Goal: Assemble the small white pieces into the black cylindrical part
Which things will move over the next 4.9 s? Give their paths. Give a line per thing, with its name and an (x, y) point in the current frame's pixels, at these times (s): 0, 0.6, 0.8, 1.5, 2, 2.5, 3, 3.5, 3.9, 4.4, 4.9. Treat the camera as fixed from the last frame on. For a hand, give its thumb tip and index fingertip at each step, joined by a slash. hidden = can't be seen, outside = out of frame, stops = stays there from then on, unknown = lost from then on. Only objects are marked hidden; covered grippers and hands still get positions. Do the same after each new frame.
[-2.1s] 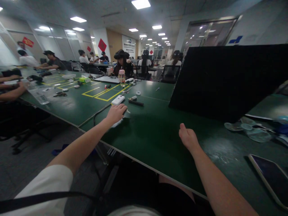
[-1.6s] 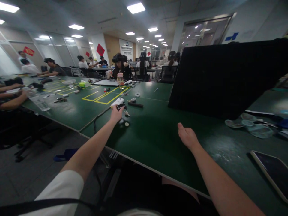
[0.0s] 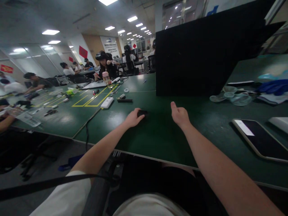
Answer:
black cylindrical part: (142, 113) (158, 106) (136, 108) (145, 117) (147, 118) (146, 118) (147, 119) (146, 120) (146, 119) (147, 119) (118, 113)
small white key-shaped piece: (116, 111) (116, 111) hidden hidden hidden (172, 118) (157, 117) (153, 119) (153, 120) (153, 119) (122, 112)
small white round disc: (120, 122) (120, 122) (120, 122) (152, 123) (151, 119) (148, 118) (150, 120) (150, 120) (150, 120) (150, 120) (119, 113)
left hand: (144, 116)/(142, 110) (157, 109)/(157, 104) (137, 108)/(135, 105) (147, 121)/(146, 113) (150, 123)/(149, 115) (147, 121)/(147, 114) (149, 123)/(148, 115) (150, 124)/(148, 116) (150, 124)/(149, 116) (150, 124)/(149, 116) (120, 117)/(118, 109)

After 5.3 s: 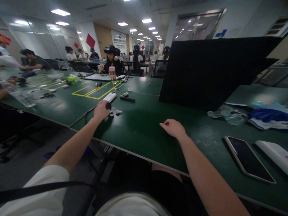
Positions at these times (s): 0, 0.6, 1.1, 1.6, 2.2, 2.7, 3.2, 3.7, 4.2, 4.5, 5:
black cylindrical part: (108, 106) (145, 112) (167, 118) (148, 116) (151, 120) stops
small white key-shaped piece: (118, 112) (118, 112) (118, 112) (118, 112) (118, 112) (118, 112) (162, 118) (159, 119) (158, 121) stops
small white round disc: (112, 115) hidden hidden hidden (155, 122) stops
left hand: (110, 109)/(110, 103) (147, 113)/(144, 109) (167, 120)/(165, 114) (149, 118)/(148, 112) (154, 125)/(153, 118) stops
right hand: (160, 124)/(163, 126) (166, 117)/(168, 123) (184, 109)/(177, 115) (158, 126)/(157, 124) (156, 123)/(154, 124) (154, 125)/(152, 124) (164, 123)/(159, 118) (159, 117)/(157, 117) (158, 119)/(157, 120) stops

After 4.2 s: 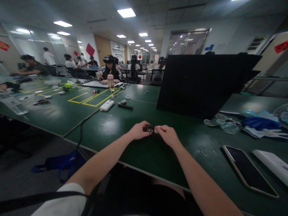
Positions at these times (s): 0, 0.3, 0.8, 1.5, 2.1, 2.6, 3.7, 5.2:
black cylindrical part: (148, 128) (148, 128) (148, 130) (147, 130) (117, 119) (119, 113) (142, 121) (147, 126)
small white key-shaped piece: (156, 130) (154, 130) (154, 132) (154, 131) (120, 122) (117, 124) stops
small white round disc: (151, 130) (150, 130) (150, 131) (150, 131) hidden hidden (162, 133) (148, 126)
left hand: (150, 134)/(150, 127) (150, 135)/(149, 128) (151, 135)/(149, 128) (150, 134)/(149, 127) (115, 123)/(122, 118) (120, 114)/(118, 109) (145, 123)/(143, 117) (148, 130)/(147, 123)
right hand: (156, 128)/(154, 130) (155, 129)/(153, 129) (155, 130)/(153, 131) (160, 125)/(159, 136) (160, 126)/(159, 135) (159, 126)/(159, 136) (158, 133)/(160, 130) (161, 157)/(168, 150)

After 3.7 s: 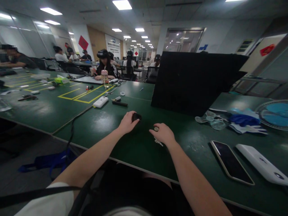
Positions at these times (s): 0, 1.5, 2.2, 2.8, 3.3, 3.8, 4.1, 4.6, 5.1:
black cylindrical part: (136, 117) (142, 122) (141, 124) (141, 126) (140, 125) (132, 119) (124, 114) (110, 106) (153, 125)
small white key-shaped piece: (158, 142) (158, 142) (148, 121) (148, 126) (147, 125) (138, 119) (116, 117) (150, 137) (150, 137)
small white round disc: (156, 128) (142, 122) (143, 125) (144, 127) (143, 126) (133, 119) (125, 120) (110, 121) (110, 121)
left hand: (139, 119)/(137, 113) (142, 126)/(141, 119) (142, 129)/(142, 122) (143, 130)/(143, 123) (143, 129)/(142, 123) (133, 123)/(132, 116) (112, 118)/(117, 113) (114, 105)/(110, 103) (155, 128)/(152, 121)
right hand: (151, 128)/(155, 126) (154, 151)/(161, 145) (150, 117)/(149, 117) (152, 119)/(153, 125) (157, 120)/(160, 131) (156, 124)/(159, 130) (155, 125)/(159, 130) (155, 126)/(159, 130) (172, 115)/(169, 124)

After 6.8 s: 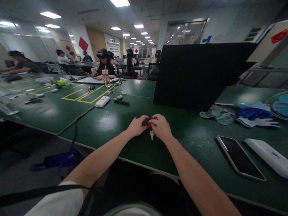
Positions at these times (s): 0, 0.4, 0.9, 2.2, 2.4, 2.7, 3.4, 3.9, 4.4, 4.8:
black cylindrical part: (146, 122) (145, 120) (145, 122) (147, 125) (148, 125) (144, 124) (102, 109) (113, 107) (162, 125) (153, 116)
small white key-shaped piece: (152, 134) (152, 134) (153, 123) (155, 127) (155, 127) (150, 124) (111, 117) stops
small white round disc: (149, 122) (146, 121) (147, 122) (150, 127) (150, 127) (146, 125) (106, 119) stops
left hand: (149, 125)/(149, 118) (146, 123)/(145, 116) (147, 125)/(147, 117) (150, 131)/(150, 123) (151, 131)/(150, 123) (146, 129)/(145, 120) (104, 112)/(104, 106) (115, 106)/(111, 105) (164, 128)/(161, 121) (153, 118)/(150, 113)
right hand: (151, 122)/(149, 122) (152, 126)/(157, 129) (155, 126)/(154, 120) (163, 123)/(167, 129) (163, 124)/(167, 129) (163, 124)/(167, 129) (163, 124)/(167, 129) (163, 124)/(167, 129) (169, 118)/(169, 125) (163, 117)/(166, 124)

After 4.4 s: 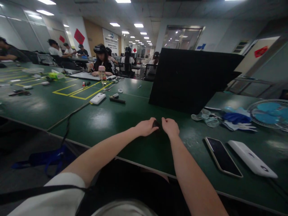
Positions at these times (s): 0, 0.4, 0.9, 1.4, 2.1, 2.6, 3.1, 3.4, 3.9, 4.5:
black cylindrical part: (156, 125) (147, 116) (140, 120) (140, 122) (137, 119) (138, 122) (138, 124) (138, 123) (139, 123) (118, 119)
small white key-shaped piece: (106, 115) (106, 115) (106, 115) (106, 115) (140, 134) (145, 123) (144, 126) (146, 126) (147, 126) (122, 119)
small white round disc: (100, 117) (100, 117) (151, 120) (145, 120) (137, 119) (140, 123) (140, 125) (140, 124) (141, 125) hidden
left hand: (158, 128)/(155, 121) (147, 118)/(145, 113) (140, 123)/(140, 115) (142, 126)/(142, 119) (138, 121)/(136, 115) (140, 127)/(140, 120) (142, 128)/(141, 122) (142, 128)/(141, 121) (142, 128)/(141, 121) (116, 122)/(122, 116)
right hand: (162, 118)/(162, 125) (158, 117)/(160, 125) (150, 122)/(151, 120) (143, 123)/(143, 124) (142, 138)/(142, 135) (146, 124)/(145, 123) (144, 124)/(146, 127) (155, 114)/(156, 126) (151, 122)/(155, 129) (151, 124)/(155, 129)

